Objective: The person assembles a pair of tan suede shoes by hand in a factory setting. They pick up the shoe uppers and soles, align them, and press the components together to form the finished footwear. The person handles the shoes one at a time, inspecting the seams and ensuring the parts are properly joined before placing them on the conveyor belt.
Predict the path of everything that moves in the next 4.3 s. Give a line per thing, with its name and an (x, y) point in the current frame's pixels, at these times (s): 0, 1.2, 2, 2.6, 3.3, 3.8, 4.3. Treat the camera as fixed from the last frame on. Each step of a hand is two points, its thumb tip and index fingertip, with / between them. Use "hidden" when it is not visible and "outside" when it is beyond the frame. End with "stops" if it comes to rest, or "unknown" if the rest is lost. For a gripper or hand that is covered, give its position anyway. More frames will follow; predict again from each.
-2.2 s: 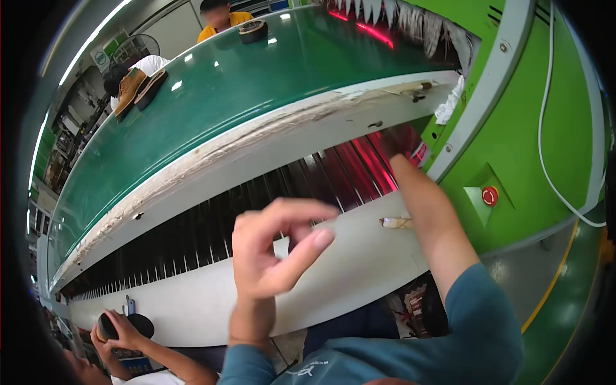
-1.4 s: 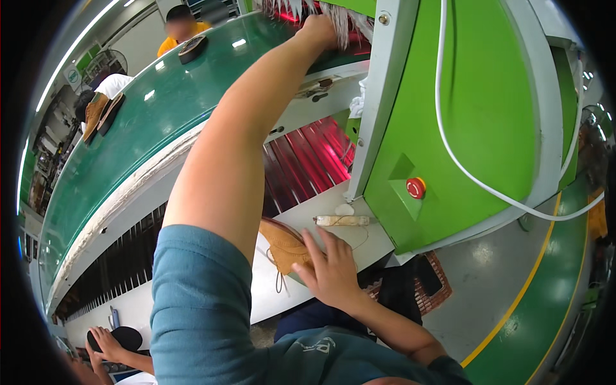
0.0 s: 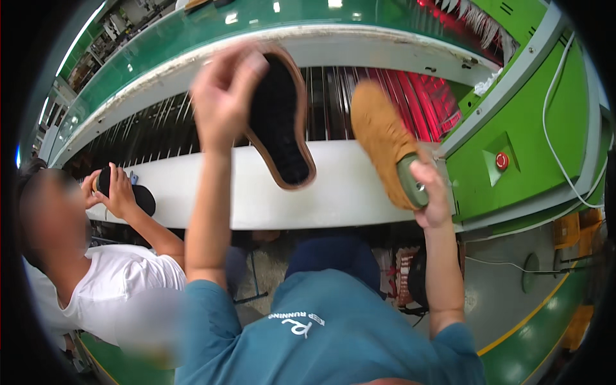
tan suede shoe upper on green last: (387, 142) (399, 150) (384, 177) (411, 160) (377, 177) (350, 209) (348, 199)
black rubber sole with brown welt: (277, 117) (365, 175) (326, 153) (326, 153) (330, 148) (338, 134) (342, 145)
left hand: (260, 62)/(253, 45) (364, 176)/(347, 137) (316, 101)/(314, 98) (289, 83)/(324, 97) (263, 91)/(327, 96) (354, 176)/(343, 115) (363, 175)/(347, 121)
right hand: (419, 162)/(402, 143) (356, 202)/(391, 152) (380, 197)/(393, 173) (406, 178)/(411, 159) (358, 219)/(396, 182) (332, 248)/(371, 199) (333, 248)/(372, 200)

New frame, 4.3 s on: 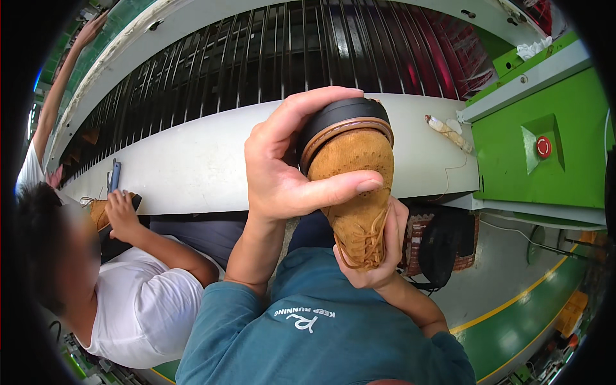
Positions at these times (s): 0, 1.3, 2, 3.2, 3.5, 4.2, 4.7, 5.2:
tan suede shoe upper on green last: (354, 200) (352, 199) (355, 195) (355, 196) (361, 185) (373, 186) (388, 174) (486, 98)
black rubber sole with brown welt: (345, 120) (342, 121) (344, 117) (342, 116) (350, 96) (358, 96) (365, 87) (439, 40)
left hand: (377, 180)/(351, 91) (373, 175)/(347, 96) (377, 171)/(348, 95) (373, 165)/(345, 100) (389, 153)/(353, 70) (416, 163)/(391, 67) (428, 136)/(422, 69) (459, 87)/(437, 9)

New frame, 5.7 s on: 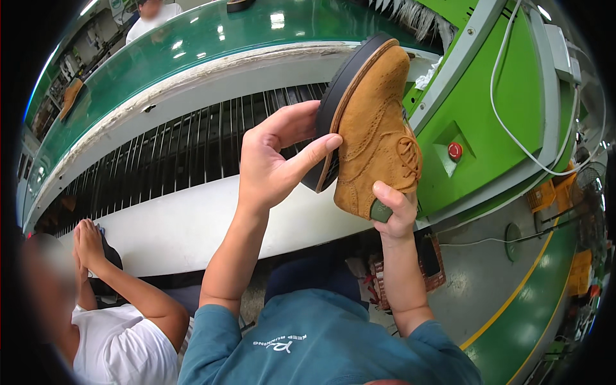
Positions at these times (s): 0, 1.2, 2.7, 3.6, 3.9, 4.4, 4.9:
tan suede shoe upper on green last: (376, 135) (314, 73) (315, 146) (325, 240) (328, 246) (334, 242) (335, 212)
black rubber sole with brown welt: (335, 108) (258, 72) (303, 94) (309, 204) (315, 207) (326, 201) (314, 173)
left hand: (337, 140)/(324, 104) (264, 70)/(258, 52) (265, 157)/(246, 103) (301, 258)/(281, 197) (305, 272)/(287, 200) (308, 260)/(299, 203) (314, 239)/(286, 164)
right hand: (380, 186)/(378, 132) (332, 104)/(316, 71) (349, 182)/(340, 135) (368, 246)/(353, 222) (371, 250)/(358, 228) (377, 249)/(361, 225) (392, 235)/(385, 196)

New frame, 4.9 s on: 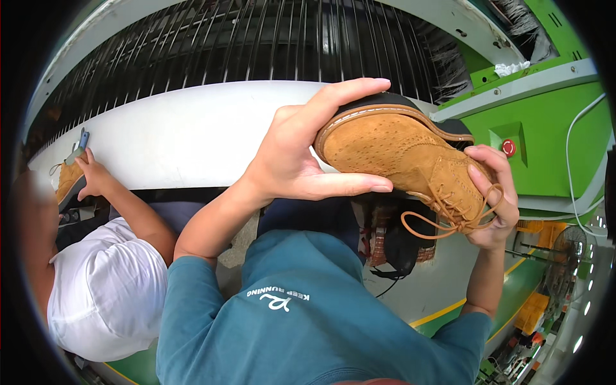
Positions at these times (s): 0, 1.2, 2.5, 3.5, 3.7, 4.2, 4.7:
tan suede shoe upper on green last: (409, 164) (386, 132) (480, 107) (502, 46) (507, 59) (464, 131) (445, 163)
black rubber sole with brown welt: (399, 108) (336, 127) (449, 152) (461, 64) (456, 82) (468, 57) (459, 98)
left hand: (378, 188)/(382, 84) outside/(386, 57) (358, 53)/(382, 24) unknown
right hand: (446, 208)/(463, 168) (411, 169)/(408, 135) (534, 138)/(552, 108) (573, 94)/(577, 87) (573, 129)/(575, 109) (511, 190)/(531, 181) (488, 195)/(505, 198)

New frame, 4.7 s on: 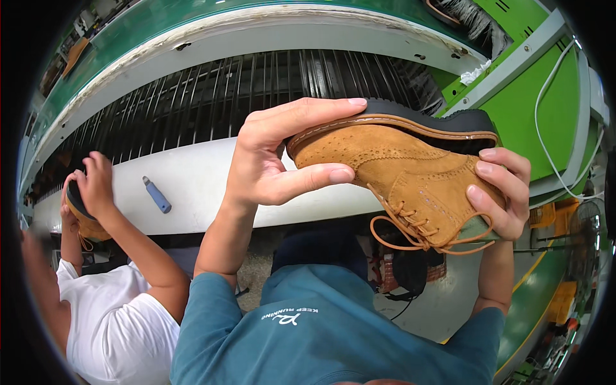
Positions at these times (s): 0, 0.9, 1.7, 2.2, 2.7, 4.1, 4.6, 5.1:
tan suede shoe upper on green last: (404, 175) (363, 154) (332, 137) (335, 142) (343, 151) (341, 150) (355, 153) (374, 206)
black rubber sole with brown welt: (404, 119) (393, 165) (369, 142) (366, 150) (382, 145) (376, 146) (387, 151) (404, 185)
left hand: (343, 180)/(352, 103) (373, 149)/(362, 74) (345, 107)/(332, 84) (342, 106)/(332, 84) (357, 150)/(344, 115) (356, 152)/(327, 130) (364, 163)/(337, 132) (373, 232)/(362, 174)
right hand: (459, 194)/(467, 190) (378, 122)/(373, 84) (410, 96)/(365, 83) (408, 105)/(364, 82) (408, 105)/(366, 100) (400, 105)/(370, 99) (405, 116)/(371, 106) (432, 187)/(381, 149)

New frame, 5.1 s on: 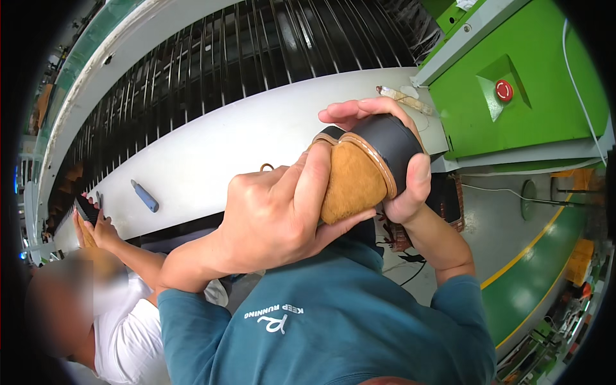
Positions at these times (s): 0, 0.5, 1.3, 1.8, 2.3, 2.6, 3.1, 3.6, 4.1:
tan suede shoe upper on green last: (346, 183) (341, 183) (344, 189) (366, 152) (333, 121) (315, 129) (351, 216) (336, 204) (300, 129)
black rubber sole with brown welt: (387, 149) (381, 151) (382, 163) (398, 134) (371, 127) (355, 135) (388, 195) (365, 180) (338, 91)
left hand: (354, 212)/(324, 141) (349, 220)/(319, 146) (347, 220)/(323, 148) (358, 191)/(336, 130) (352, 116)/(293, 93) (335, 115)/(277, 99) (364, 232)/(330, 190) (355, 228)/(314, 169) (317, 157)/(276, 116)
right hand: (424, 154)/(351, 102) (431, 157)/(351, 113) (405, 159)/(387, 138) (398, 103)/(370, 101) (342, 42)/(332, 52) (313, 42)/(314, 55) (382, 183)/(370, 182) (366, 175)/(352, 172) (302, 76)/(296, 75)

